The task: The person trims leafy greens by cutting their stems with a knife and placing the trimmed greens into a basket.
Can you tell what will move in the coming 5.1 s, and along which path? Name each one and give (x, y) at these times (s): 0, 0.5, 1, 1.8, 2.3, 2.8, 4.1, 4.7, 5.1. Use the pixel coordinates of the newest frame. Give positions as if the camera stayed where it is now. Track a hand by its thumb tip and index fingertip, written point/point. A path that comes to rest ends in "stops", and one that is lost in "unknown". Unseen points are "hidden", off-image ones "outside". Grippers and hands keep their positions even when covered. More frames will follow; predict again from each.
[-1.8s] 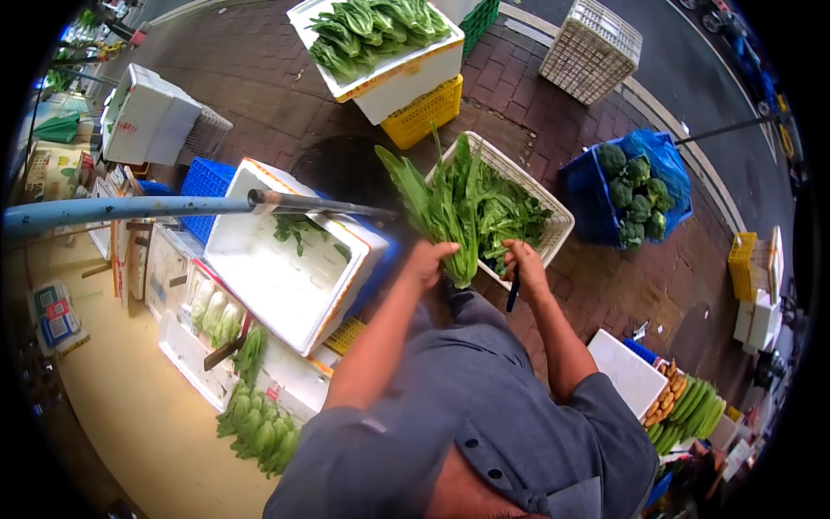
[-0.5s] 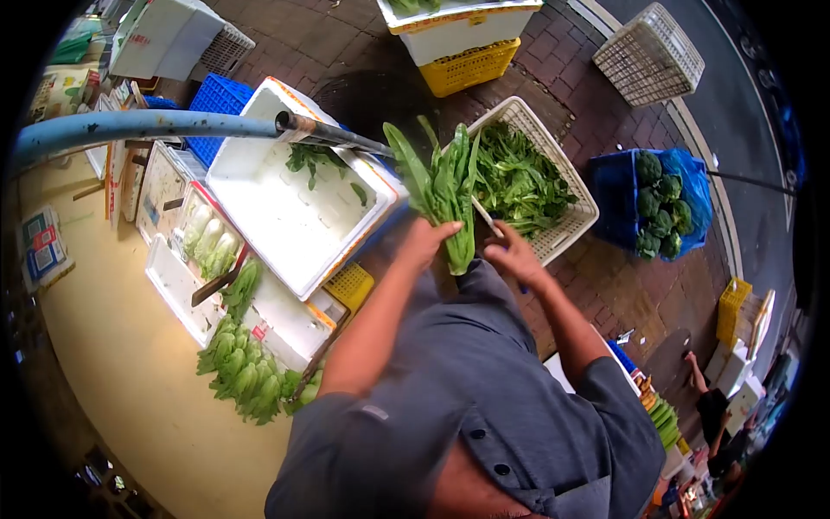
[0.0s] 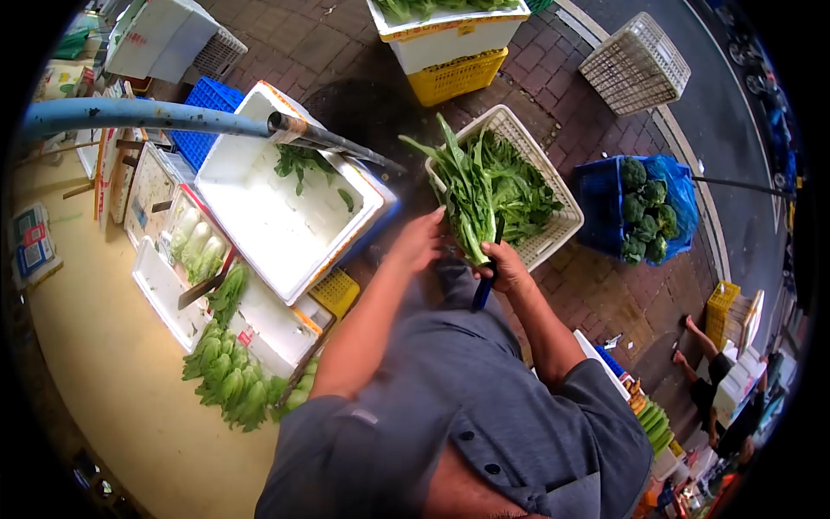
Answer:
long-leaf lettuce head: (469, 201) (451, 198) (376, 233) (227, 422) (239, 405) (245, 395) (234, 394) stops
long-leaf lettuce head: (305, 163) (305, 163) (305, 163) (305, 163) (305, 163) (305, 163) (320, 152) (295, 177) (273, 200)
blue-handled knife: (486, 280) (494, 287) (488, 266) hidden hidden (329, 251) (267, 149) (260, 171) (270, 217)
left hand: (441, 207)/(452, 210) (452, 209)/(459, 206) (367, 258)/(371, 247) (218, 417)/(227, 415) (228, 399)/(237, 410) (234, 405)/(247, 418) (256, 274)/(258, 275) (251, 275)/(257, 276) (256, 249)/(260, 245)
right hand: (484, 242)/(472, 242) (491, 245)/(477, 250) (479, 216)/(470, 221) (378, 223)/(390, 228) (361, 242)/(375, 242) (309, 246)/(320, 243) (270, 153)/(271, 143) (261, 176)/(260, 168) (252, 197)/(259, 188)

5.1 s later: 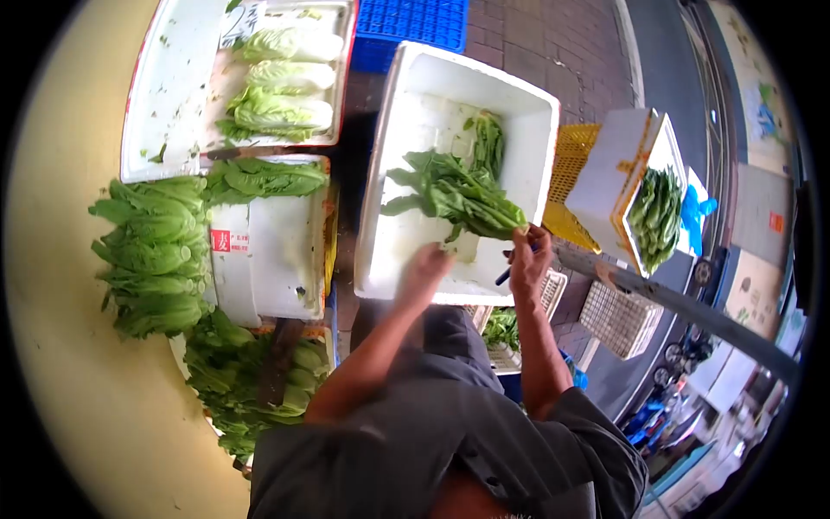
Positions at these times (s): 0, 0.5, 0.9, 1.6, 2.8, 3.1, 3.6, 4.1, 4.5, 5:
long-leaf lettuce head: (460, 197) (473, 241) (530, 307) (573, 339) (569, 335) (569, 332) (575, 342) (563, 342) (559, 347) (550, 357)
blue-handled knife: (510, 270) (538, 321) (564, 374) (569, 414) (537, 406) (541, 406) (545, 415) (538, 414) (534, 413) (525, 417)
left hand: (453, 262)/(436, 243) (501, 265)/(507, 255) (564, 333)/(566, 328) (594, 367)/(591, 362) (581, 374)/(578, 366) (583, 375)/(578, 370) (592, 372)/(587, 369) (581, 367)/(574, 360) (573, 372)/(570, 366) (574, 357)/(565, 349)
right hand: (517, 231)/(522, 227) (533, 327)/(550, 300) (555, 373)/(581, 352) (589, 400)/(595, 388) (559, 390)/(557, 382) (563, 390)/(562, 378) (569, 395)/(568, 391) (560, 396)/(556, 389) (553, 397)/(553, 388) (547, 400)/(542, 398)

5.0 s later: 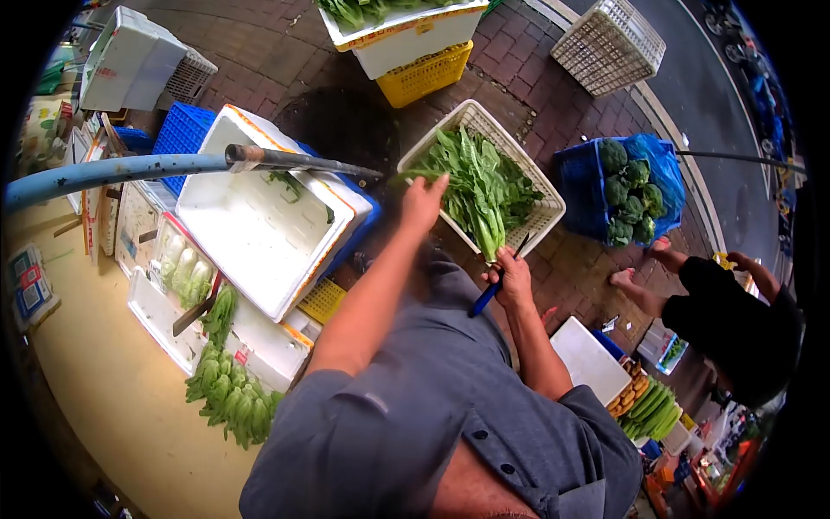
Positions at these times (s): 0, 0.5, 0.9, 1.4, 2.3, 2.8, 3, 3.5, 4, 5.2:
long-leaf lettuce head: (475, 195) (489, 200) (481, 206) (459, 210) (206, 402) (210, 409) (223, 397) (231, 399) stops
long-leaf lettuce head: (285, 183) (285, 183) (285, 183) (285, 183) (285, 183) (285, 183) (285, 183) (285, 183) (289, 163) (259, 222)
blue-handled knife: (490, 292) (501, 302) (504, 305) (506, 300) hidden hidden (367, 253) (292, 243) (245, 160) (282, 259)
left hand: (446, 179)/(437, 183) (458, 141)/(450, 148) (479, 200)/(482, 201) (458, 218)/(461, 214) (202, 411)/(208, 400) (199, 418)/(199, 412) (207, 404)/(216, 401) (186, 408)/(198, 424) (241, 282)/(241, 284) (239, 274)/(251, 266)
right hand: (499, 248)/(497, 249) (515, 261)/(511, 263) (501, 275)/(505, 260) (498, 272)/(502, 260) (400, 233)/(410, 229) (360, 246)/(370, 241) (347, 250)/(359, 243) (271, 235)/(279, 232) (248, 161)/(252, 153) (256, 223)/(265, 227)

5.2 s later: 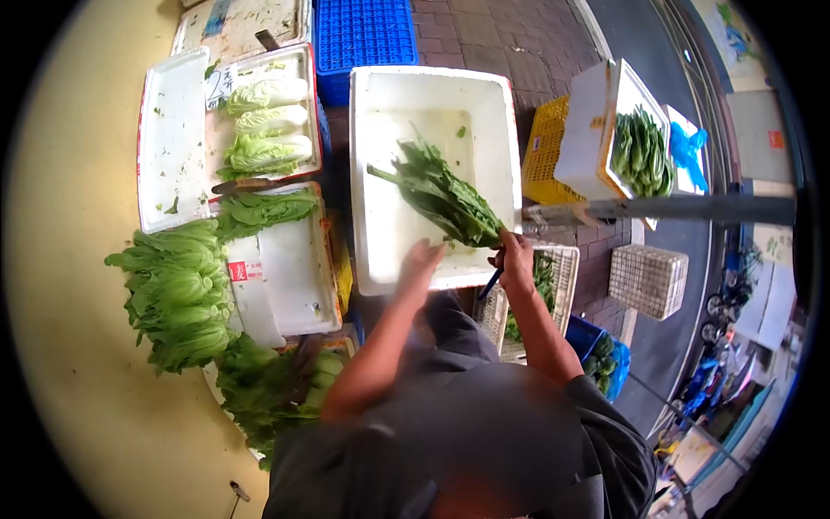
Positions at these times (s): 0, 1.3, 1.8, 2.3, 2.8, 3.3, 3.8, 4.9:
long-leaf lettuce head: (447, 199) (592, 309) (596, 309) (592, 309) (579, 311) (582, 316) (577, 315) (571, 325)
blue-handled knife: (494, 278) (604, 366) (588, 389) (600, 371) (595, 380) (588, 373) (588, 371) (572, 385)
left hand: (442, 246)/(430, 237) (608, 330)/(604, 319) (610, 320)/(607, 318) (600, 337)/(595, 323) (592, 338)/(588, 322) (593, 343)/(590, 329) (588, 346)/(584, 331) (583, 349)/(577, 340)
right hand: (504, 229)/(500, 236) (602, 364)/(614, 349) (614, 369)/(612, 358) (598, 368)/(602, 366) (595, 372)/(597, 370) (589, 366)/(585, 369) (592, 362)/(590, 360) (590, 364)/(586, 366)

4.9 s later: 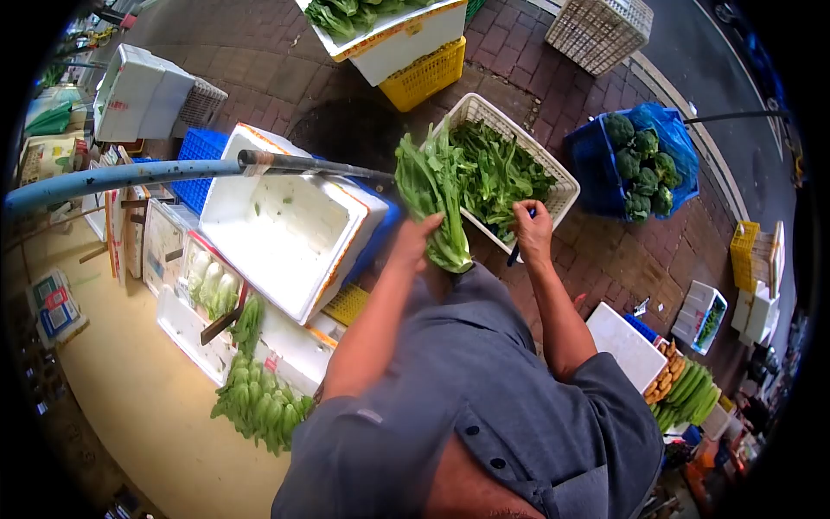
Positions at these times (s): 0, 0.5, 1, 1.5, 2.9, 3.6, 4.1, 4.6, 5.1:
long-leaf lettuce head: (434, 197) (446, 202) (440, 195) (458, 180) (433, 179) (439, 179) (435, 183) (430, 172) (427, 188)
blue-handled knife: (517, 247) (498, 182) (507, 247) (487, 264) (485, 242) (503, 231) (496, 251) (507, 224) (496, 248)
left hand: (441, 216)/(443, 207) (456, 229)/(455, 212) (455, 218)/(451, 206) (435, 184)/(452, 181) (439, 176)/(451, 175) (448, 191)/(445, 183) (439, 189)/(446, 183) (447, 188)/(452, 175) (434, 184)/(441, 178)
right hand: (516, 202)/(517, 208) (481, 175)/(483, 178) (493, 209)/(495, 202) (482, 227)/(483, 214) (471, 240)/(483, 220) (492, 221)/(497, 225) (517, 211)/(516, 213) (492, 215)/(494, 217) (524, 201)/(517, 205)

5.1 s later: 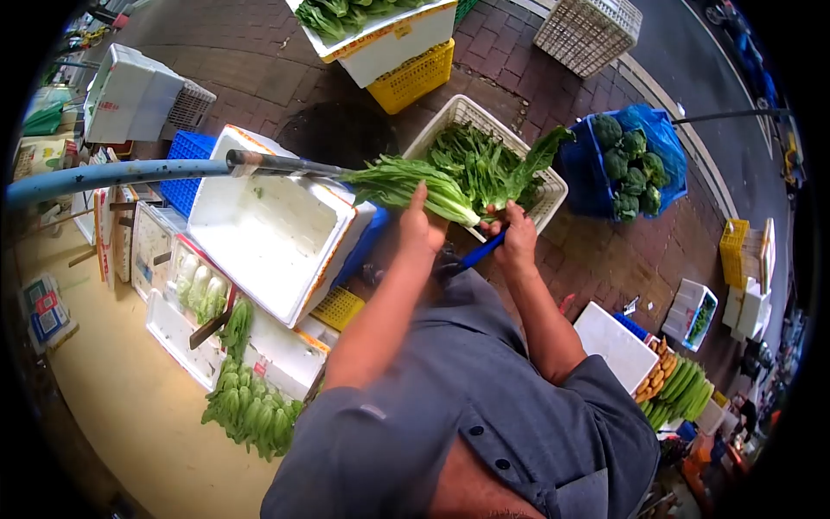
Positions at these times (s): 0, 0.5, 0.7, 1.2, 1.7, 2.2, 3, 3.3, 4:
long-leaf lettuce head: (415, 188) (426, 190) (428, 192) (426, 196) (425, 183) (421, 171) (428, 177) (427, 170) (426, 182)
blue-handled knife: (485, 248) (474, 233) (472, 232) (470, 221) (496, 250) (494, 255) (477, 229) (492, 242) (481, 161)
left hand: (422, 184)/(430, 178) (426, 178)/(443, 178) (429, 180)/(446, 180) (428, 182)/(443, 183) (420, 176)/(437, 173) (382, 176)/(439, 151) (425, 186)/(446, 178) (437, 210)/(433, 188) (434, 246)/(423, 208)
right hand: (512, 200)/(506, 204) (462, 235)/(480, 202) (460, 233)/(477, 198) (464, 229)/(467, 200) (522, 200)/(493, 216) (515, 200)/(489, 212) (463, 239)/(468, 232) (477, 234)/(479, 230) (465, 163)/(464, 151)

